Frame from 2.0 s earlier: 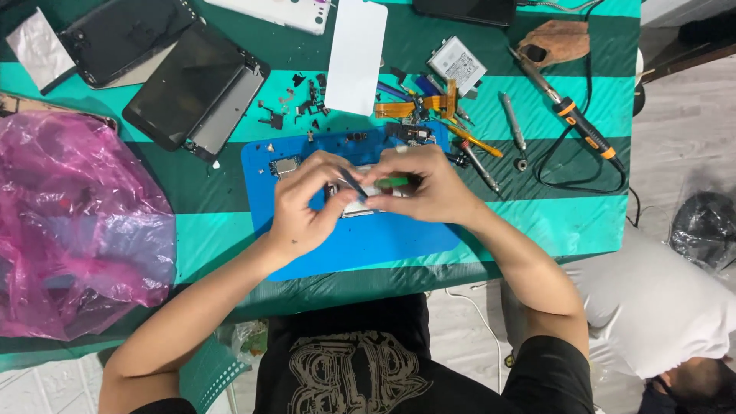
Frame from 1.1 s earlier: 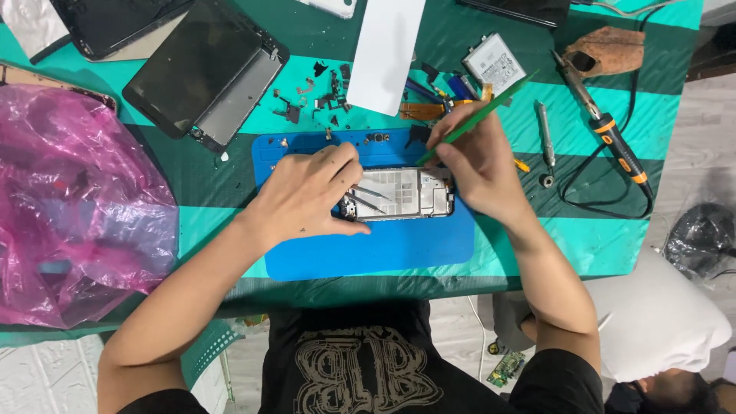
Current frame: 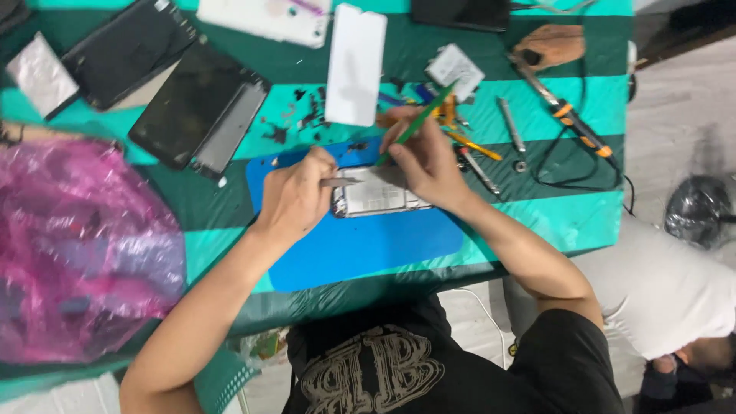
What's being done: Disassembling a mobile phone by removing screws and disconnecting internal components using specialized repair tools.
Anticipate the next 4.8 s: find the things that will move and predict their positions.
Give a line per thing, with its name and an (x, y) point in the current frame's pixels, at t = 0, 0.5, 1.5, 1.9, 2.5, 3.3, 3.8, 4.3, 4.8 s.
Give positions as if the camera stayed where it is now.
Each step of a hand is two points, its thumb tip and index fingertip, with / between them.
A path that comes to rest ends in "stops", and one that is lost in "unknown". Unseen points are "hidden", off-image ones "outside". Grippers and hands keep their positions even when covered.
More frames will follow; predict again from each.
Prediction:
green plastic spudger: (416, 123) (407, 113) (398, 141) (409, 160) (409, 209) (400, 220) (395, 223) (394, 219) (416, 204)
metal tweezers: (331, 182) (335, 166) (332, 189) (329, 191) stops
left hand: (333, 168)/(327, 179) (343, 173)/(332, 167) (332, 188)/(335, 186) (329, 195)/(330, 189) (351, 215)/(337, 188) (356, 226)/(334, 192) (357, 225)/(331, 194) stops
right hand: (391, 144)/(389, 112) (390, 142)/(400, 93) (374, 153)/(377, 146) (372, 166)/(383, 162) (383, 195)/(388, 205) (375, 206)/(382, 207) (369, 208)/(379, 207) (367, 202)/(374, 205) (379, 190)/(383, 195)

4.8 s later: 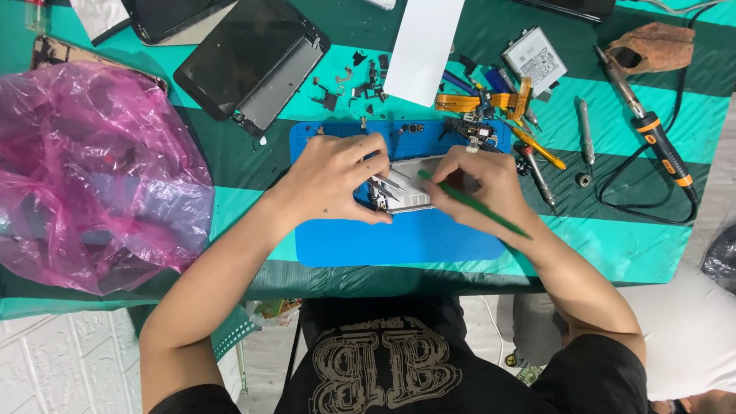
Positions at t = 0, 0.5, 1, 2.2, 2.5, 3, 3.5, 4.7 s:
green plastic spudger: (470, 204) (471, 155) (430, 119) (440, 138) (434, 122) (436, 116) (438, 123) (443, 116)
right hand: (431, 181)/(435, 187) (429, 156)/(422, 153) (412, 143)/(403, 101) (411, 152)/(415, 143) (414, 146)/(415, 137) (414, 140)/(414, 136) stops

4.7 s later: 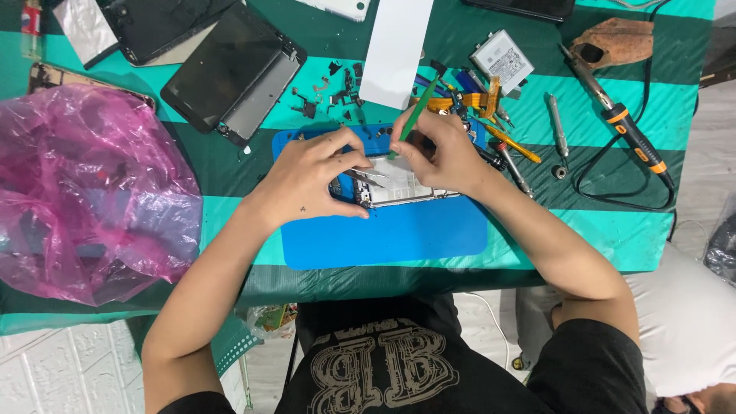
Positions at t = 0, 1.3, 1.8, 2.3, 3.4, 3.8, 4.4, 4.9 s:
green plastic spudger: (414, 116) (410, 122) (413, 123) (411, 125) (414, 125) (410, 142) (413, 133) (413, 134)
right hand: (391, 141)/(388, 138) (387, 143)/(386, 139) (388, 144)/(387, 140) (389, 146)/(388, 142) (389, 147)/(388, 143) (385, 159)/(386, 157) stops

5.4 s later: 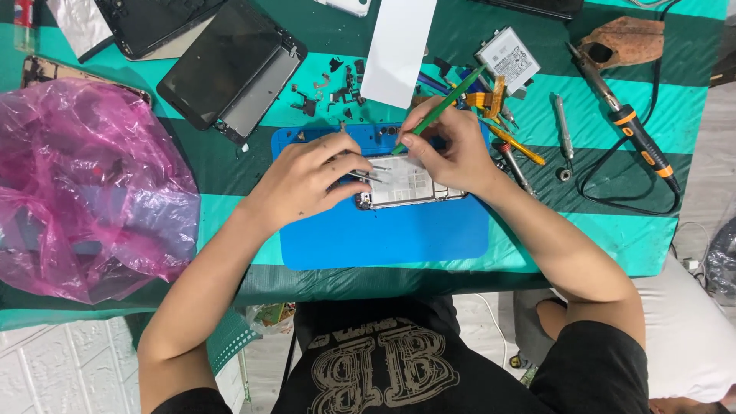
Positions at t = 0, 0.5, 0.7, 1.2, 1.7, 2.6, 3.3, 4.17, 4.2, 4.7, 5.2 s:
green plastic spudger: (438, 110) (436, 111) (437, 110) (435, 111) (435, 110) (437, 121) (437, 122) (421, 122) stops
metal tweezers: (355, 171) (355, 166) (357, 164) (357, 162) (357, 162) (354, 143) (351, 143) (356, 153) stops
left hand: (367, 182)/(363, 172) (368, 166)/(364, 167) (367, 160)/(365, 167) (364, 161)/(361, 172) (359, 157)/(358, 170) (361, 147)/(354, 144) (357, 143)/(352, 142) (362, 154)/(359, 147) stops
right hand: (400, 135)/(398, 127) (400, 135)/(399, 126) (399, 135)/(399, 125) (398, 135)/(398, 125) (398, 135)/(397, 127) (396, 136)/(397, 130) (397, 134)/(397, 130) (393, 145)/(397, 135) (392, 145)/(396, 136) (393, 146)/(398, 138) (391, 153)/(395, 146)

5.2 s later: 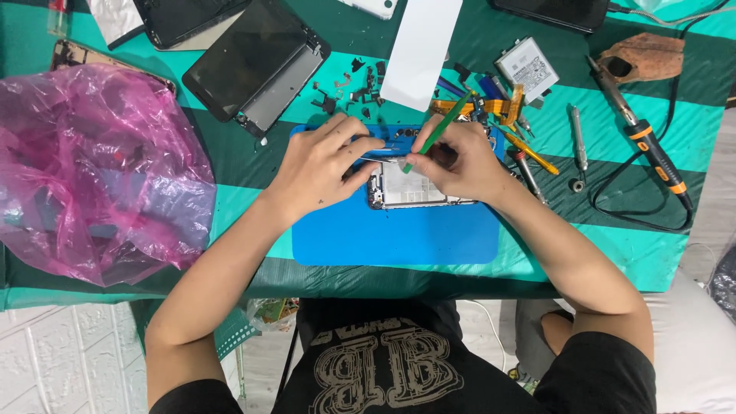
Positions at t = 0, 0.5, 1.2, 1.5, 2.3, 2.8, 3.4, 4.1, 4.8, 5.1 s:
green plastic spudger: (438, 130) (437, 135) (434, 139) (440, 128) (472, 127) (468, 129) (473, 128) (452, 132) (429, 163) (423, 147)
right hand: (407, 155)/(412, 149) (402, 154)/(408, 149) (399, 158)/(404, 152) (405, 151)/(410, 145) (420, 134)/(439, 129) (415, 139)/(436, 133) (419, 135)/(433, 122) (416, 144)/(448, 74) (405, 160)/(401, 149) (402, 154)/(404, 149)

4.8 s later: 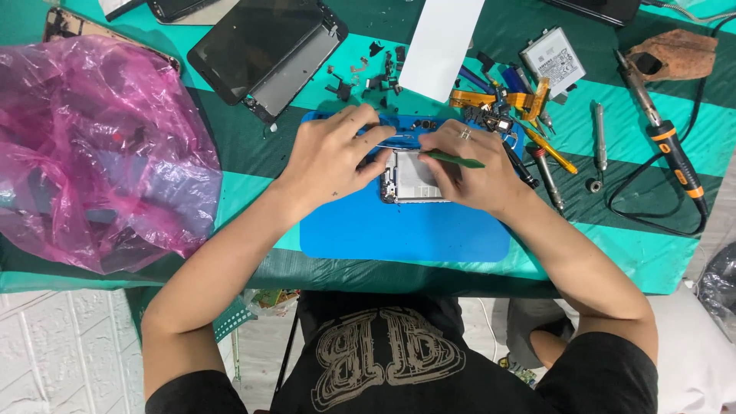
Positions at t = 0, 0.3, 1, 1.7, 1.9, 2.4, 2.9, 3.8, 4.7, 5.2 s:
green plastic spudger: (449, 158) (443, 140) (458, 128) (446, 125) (458, 114) (449, 133) (453, 119) (454, 138) (455, 129) (448, 142)
right hand: (423, 154)/(419, 141) (420, 147)/(422, 142) (425, 139)/(432, 134) (418, 144)/(425, 137) (422, 141)/(429, 131) (415, 144)/(419, 141) stops

